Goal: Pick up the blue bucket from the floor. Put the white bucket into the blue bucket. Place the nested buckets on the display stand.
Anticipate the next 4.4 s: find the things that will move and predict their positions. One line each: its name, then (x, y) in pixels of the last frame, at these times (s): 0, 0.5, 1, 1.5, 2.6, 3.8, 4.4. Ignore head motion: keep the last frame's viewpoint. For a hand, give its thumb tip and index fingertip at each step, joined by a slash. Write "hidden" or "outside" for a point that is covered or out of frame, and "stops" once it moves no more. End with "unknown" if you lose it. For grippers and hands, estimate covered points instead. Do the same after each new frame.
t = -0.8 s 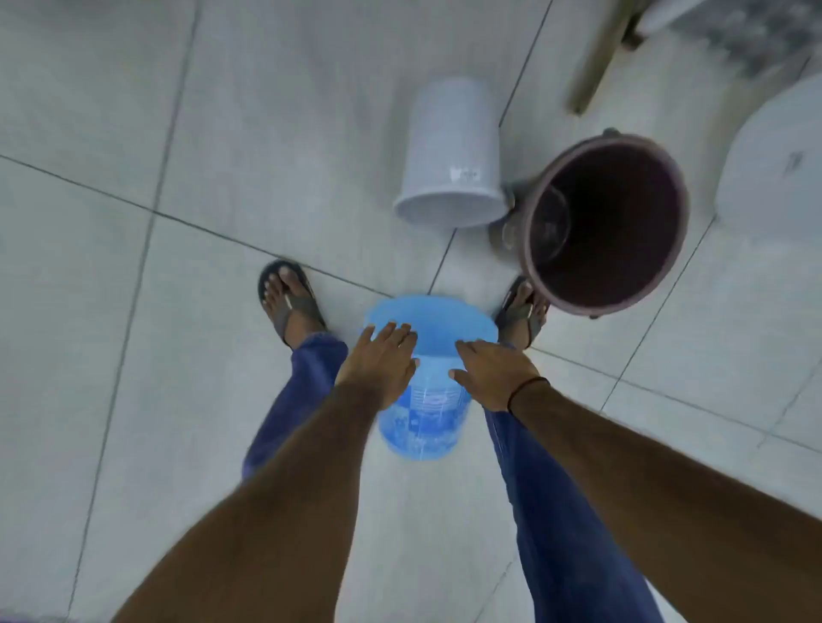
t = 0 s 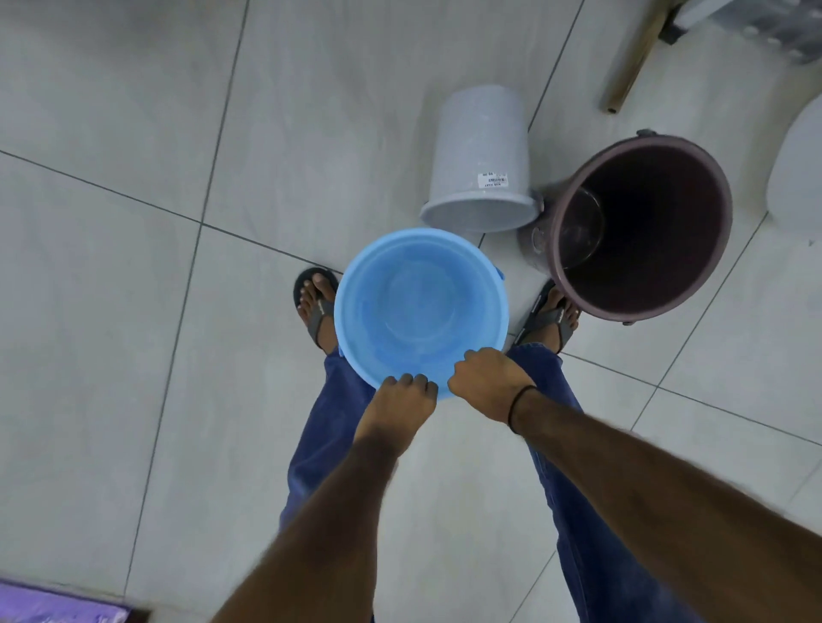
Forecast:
blue plastic bucket: (421, 312) (430, 345) (437, 340) (434, 333) stops
small white bucket: (482, 163) (482, 163) (482, 163) (488, 152) (406, 116) (438, 358) (445, 342)
left hand: (390, 424)/(410, 415) (402, 421)/(419, 412) (502, 192)/(503, 204) (495, 171)/(505, 193) (350, 172)/(371, 151) (441, 528)/(453, 506) (407, 406)/(396, 390)
right hand: (483, 376)/(475, 389) (496, 392)/(486, 389) (449, 237)/(429, 242) (455, 186)/(457, 195) (436, 185)/(426, 169) (566, 428)/(554, 429) (496, 356)/(496, 340)

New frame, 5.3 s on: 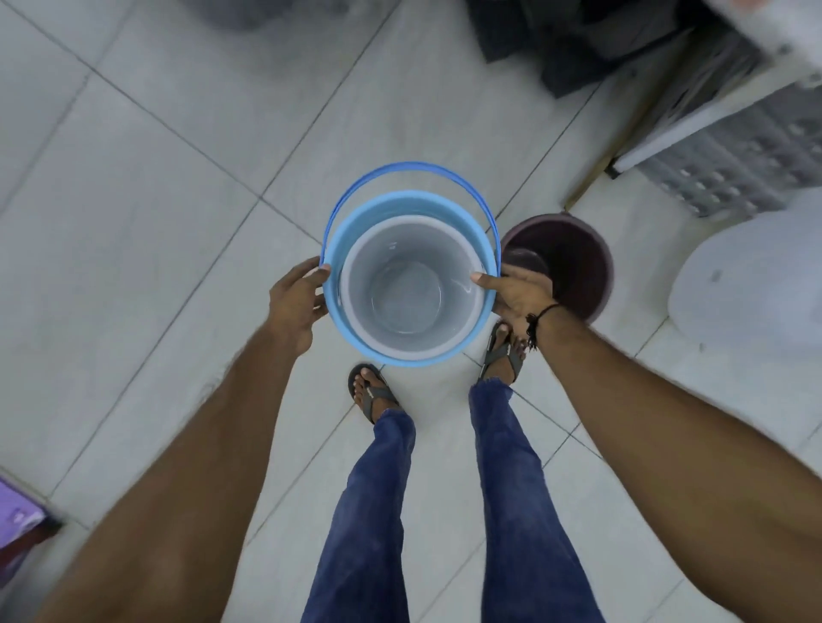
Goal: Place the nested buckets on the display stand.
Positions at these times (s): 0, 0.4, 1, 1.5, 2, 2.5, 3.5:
blue plastic bucket: (410, 276) (598, 240) (554, 279) (538, 283) (489, 218) hidden hidden
small white bucket: (411, 286) (612, 249) (564, 282) (547, 287) (500, 222) hidden hidden
brown plastic bucket: (559, 266) (559, 266) (559, 266) (541, 282) (490, 244) hidden outside
left hand: (336, 265)/(330, 258) (527, 213)/(518, 204) (509, 267)/(496, 259) (499, 272)/(492, 272) (385, 171)/(381, 198) unknown
right hand: (478, 276)/(487, 268) (702, 242)/(707, 236) (609, 276)/(617, 278) (596, 283)/(599, 289) (598, 182)/(599, 212) unknown

